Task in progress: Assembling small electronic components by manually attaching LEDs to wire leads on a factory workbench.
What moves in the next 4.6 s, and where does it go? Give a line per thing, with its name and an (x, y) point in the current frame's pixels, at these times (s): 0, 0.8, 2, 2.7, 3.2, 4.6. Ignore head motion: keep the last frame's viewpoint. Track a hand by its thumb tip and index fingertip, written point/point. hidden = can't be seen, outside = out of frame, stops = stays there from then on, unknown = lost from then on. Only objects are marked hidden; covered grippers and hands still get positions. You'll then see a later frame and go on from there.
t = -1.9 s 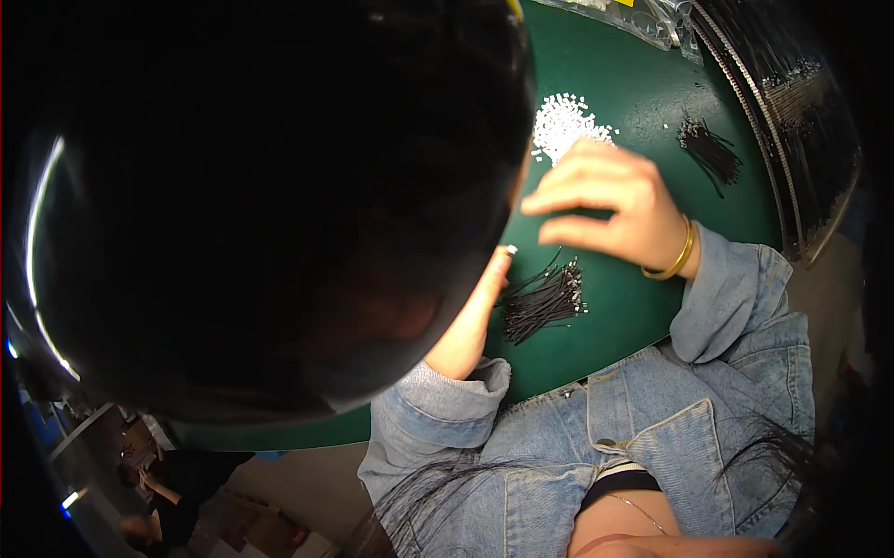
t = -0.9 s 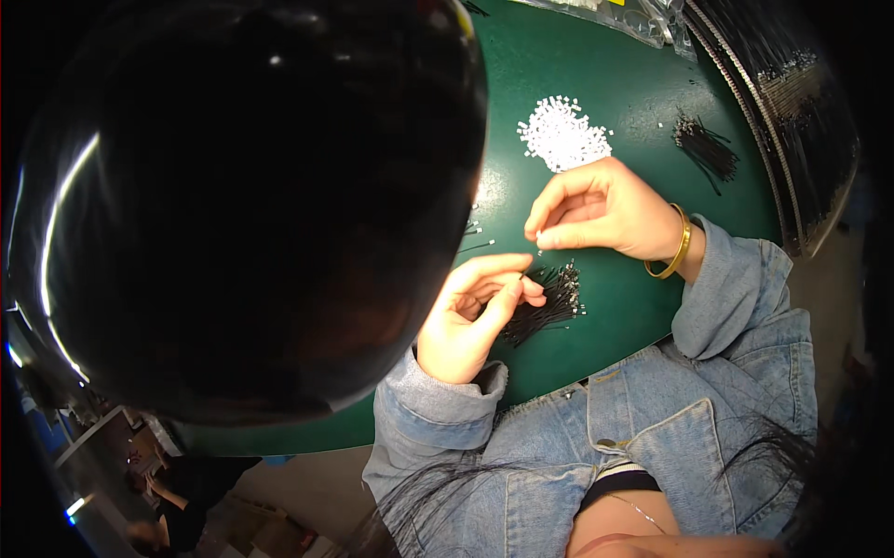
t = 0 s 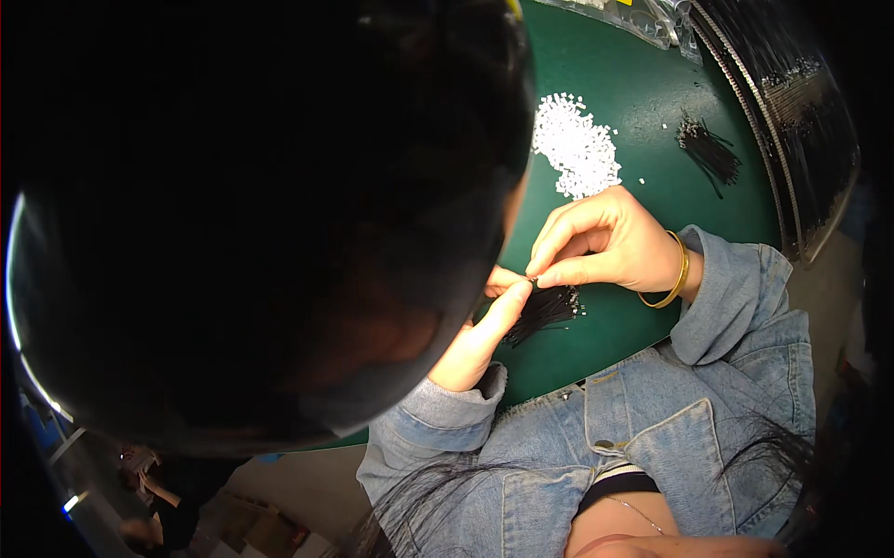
right hand: (550, 287)/(538, 274) (550, 288)/(544, 278) (549, 164)/(544, 155) (545, 280)/(538, 263) (546, 285)/(541, 270) (544, 216)/(538, 208)

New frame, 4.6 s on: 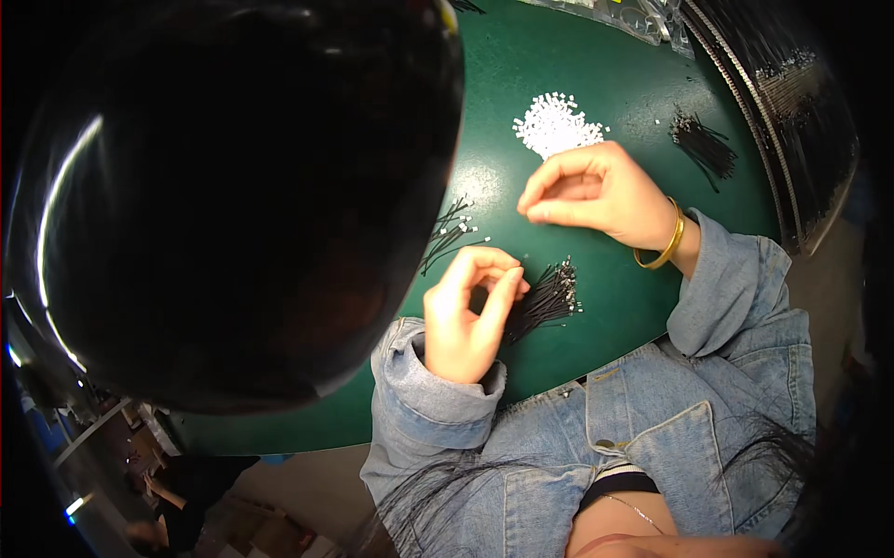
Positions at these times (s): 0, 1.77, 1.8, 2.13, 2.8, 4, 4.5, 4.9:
black wire lead: (521, 265) (525, 279) (525, 279) (525, 283) (530, 285) hidden hidden hidden
black wire lead: hidden hidden hidden hidden hidden (543, 290) (521, 272) (520, 272)
left hand: (518, 275)/(517, 266) (514, 284)/(514, 287) (513, 284)/(514, 288) (515, 288)/(516, 292) (522, 288)/(525, 284) (530, 298)/(529, 288) (516, 281)/(520, 270) (514, 284)/(513, 274)
right hand: (537, 213)/(532, 206) (543, 283)/(533, 273) (544, 284)/(533, 273) (544, 286)/(534, 275) (544, 288)/(538, 279) (562, 204)/(555, 194) (548, 270)/(533, 259) (544, 273)/(529, 261)

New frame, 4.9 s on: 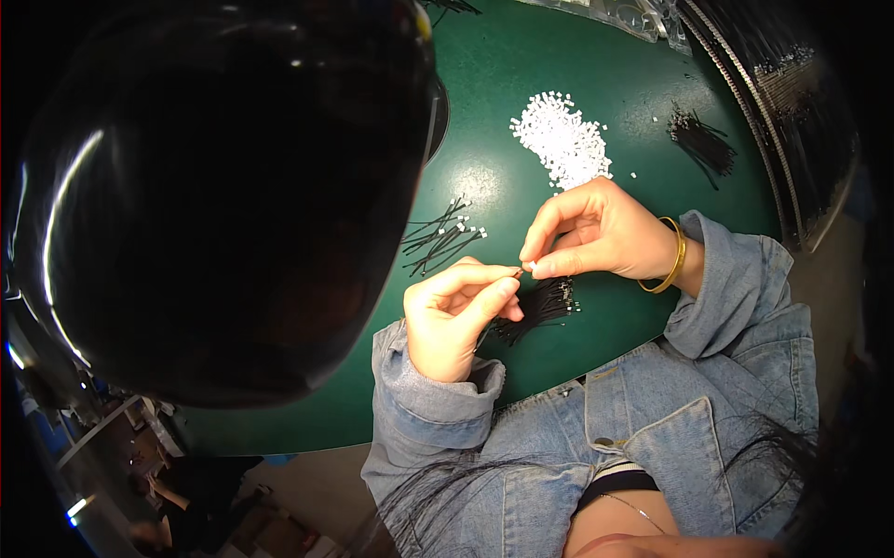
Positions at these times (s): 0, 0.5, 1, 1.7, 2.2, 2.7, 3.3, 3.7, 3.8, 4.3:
black wire lead: (518, 273) (520, 279) (524, 285) (527, 287) (531, 294) hidden hidden hidden hidden hidden
tiny white plastic piece: (528, 266) (530, 276) (532, 272) (530, 286) hidden hidden hidden hidden hidden hidden
left hand: (512, 285)/(511, 276) (513, 290)/(514, 284) (519, 296)/(518, 290) (524, 295)/(522, 289) (526, 300)/(528, 289) (502, 283)/(501, 264) (526, 302)/(531, 285) (524, 297)/(526, 282) (524, 295)/(525, 279) (523, 292)/(518, 285)
right hand: (542, 275)/(527, 262) (542, 281)/(525, 273) (542, 275)/(528, 267) (543, 291)/(534, 282) (547, 295)/(538, 281) (567, 198)/(562, 184) (569, 199)/(569, 187) (554, 266)/(549, 262) (552, 277)/(546, 272) (549, 289)/(533, 278)

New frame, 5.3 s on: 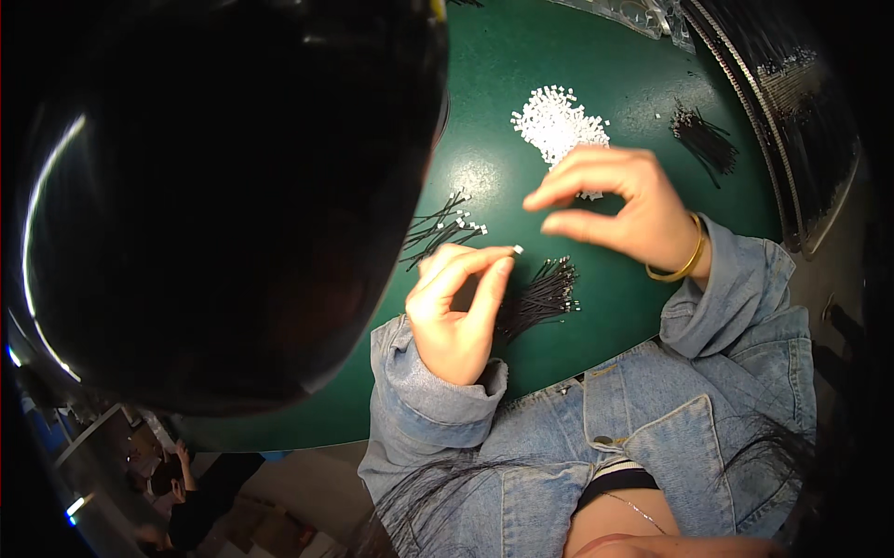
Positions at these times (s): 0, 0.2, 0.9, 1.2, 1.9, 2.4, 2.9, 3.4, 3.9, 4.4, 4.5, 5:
tiny white plastic piece: hidden hidden hidden (538, 263) (538, 288) (536, 291) hidden hidden hidden hidden hidden hidden
tiny white plastic piece: hidden hidden hidden hidden hidden hidden hidden hidden hidden (538, 238) (534, 253) (529, 272)
left hand: (507, 271)/(502, 254) (474, 254)/(471, 236) (521, 298)/(521, 286) (520, 293)/(522, 278) (530, 297)/(526, 291) (528, 301)/(526, 292) (528, 295)/(529, 288) (489, 267)/(483, 252) (523, 279)/(526, 264) (521, 280)/(525, 272) (521, 282)/(522, 274) (522, 283)/(522, 283)
right hand: (556, 230)/(549, 217) (573, 181)/(570, 168) (567, 180)/(566, 174) (552, 260)/(540, 252) (552, 296)/(539, 283) (550, 295)/(543, 283) (547, 290)/(548, 284) (569, 178)/(558, 160) (565, 177)/(564, 164) (545, 231)/(537, 233) (539, 243)/(529, 252) (541, 269)/(528, 265)

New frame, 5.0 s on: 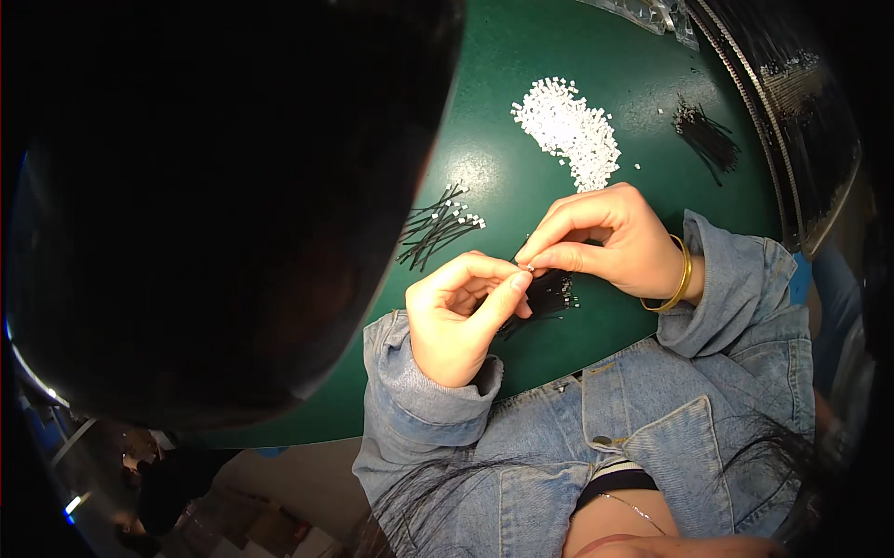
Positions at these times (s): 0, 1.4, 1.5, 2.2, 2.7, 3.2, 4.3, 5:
small bundle of black wires: (707, 137) (707, 137) (707, 137) (707, 137) (707, 137) (701, 138) (295, 404) (261, 370)
left hand: (522, 278)/(521, 277) (522, 279)/(523, 278) (522, 280)/(525, 280) (521, 280)/(523, 276) (489, 250)/(486, 236) (515, 270)/(507, 249) (297, 364)/(314, 332) (285, 346)/(244, 346)
right hand: (542, 263)/(528, 258) (544, 276)/(540, 270) (544, 277)/(539, 270) (539, 276)/(533, 268) (585, 159)/(570, 132) (703, 150)/(713, 114) (333, 382)/(296, 341) (605, 281)/(587, 223)

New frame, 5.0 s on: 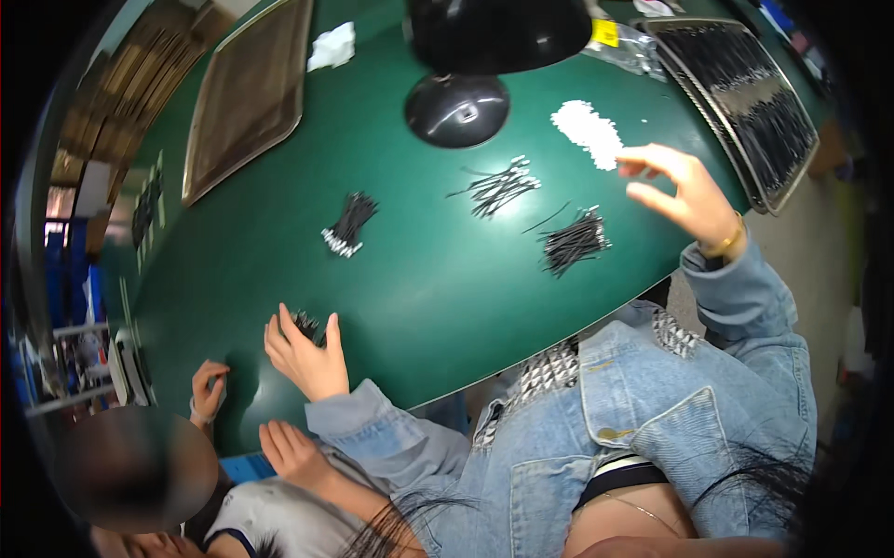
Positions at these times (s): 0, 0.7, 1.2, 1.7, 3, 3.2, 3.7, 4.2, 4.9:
small bundle of black wires: (307, 326) (298, 327) (289, 328) (289, 328) (289, 328) hidden hidden hidden hidden
clear plastic bag with yellow label: (619, 43) (600, 34) (597, 25) (709, 142) (302, 147) stops
black wire lead: (546, 219) (546, 219) (546, 219) (546, 219) (546, 219) (546, 219) (543, 214) (560, 214) (569, 215)
left hand: (335, 312)/(290, 304) (502, 205)/(495, 183) (462, 288)/(459, 270) (468, 307)/(464, 289) (507, 249)/(505, 230) (555, 219)/(549, 205) (549, 218)/(545, 213) (553, 213)/(552, 208) (568, 217)/(568, 217)
right hand: (636, 205)/(618, 169) (649, 39)/(637, 13) (636, 26)/(624, 17) (654, 96)/(651, 92) (649, 201)/(634, 181) (623, 160)/(619, 148) (591, 155)/(595, 150) (581, 192)/(564, 192) (581, 206)/(572, 207)

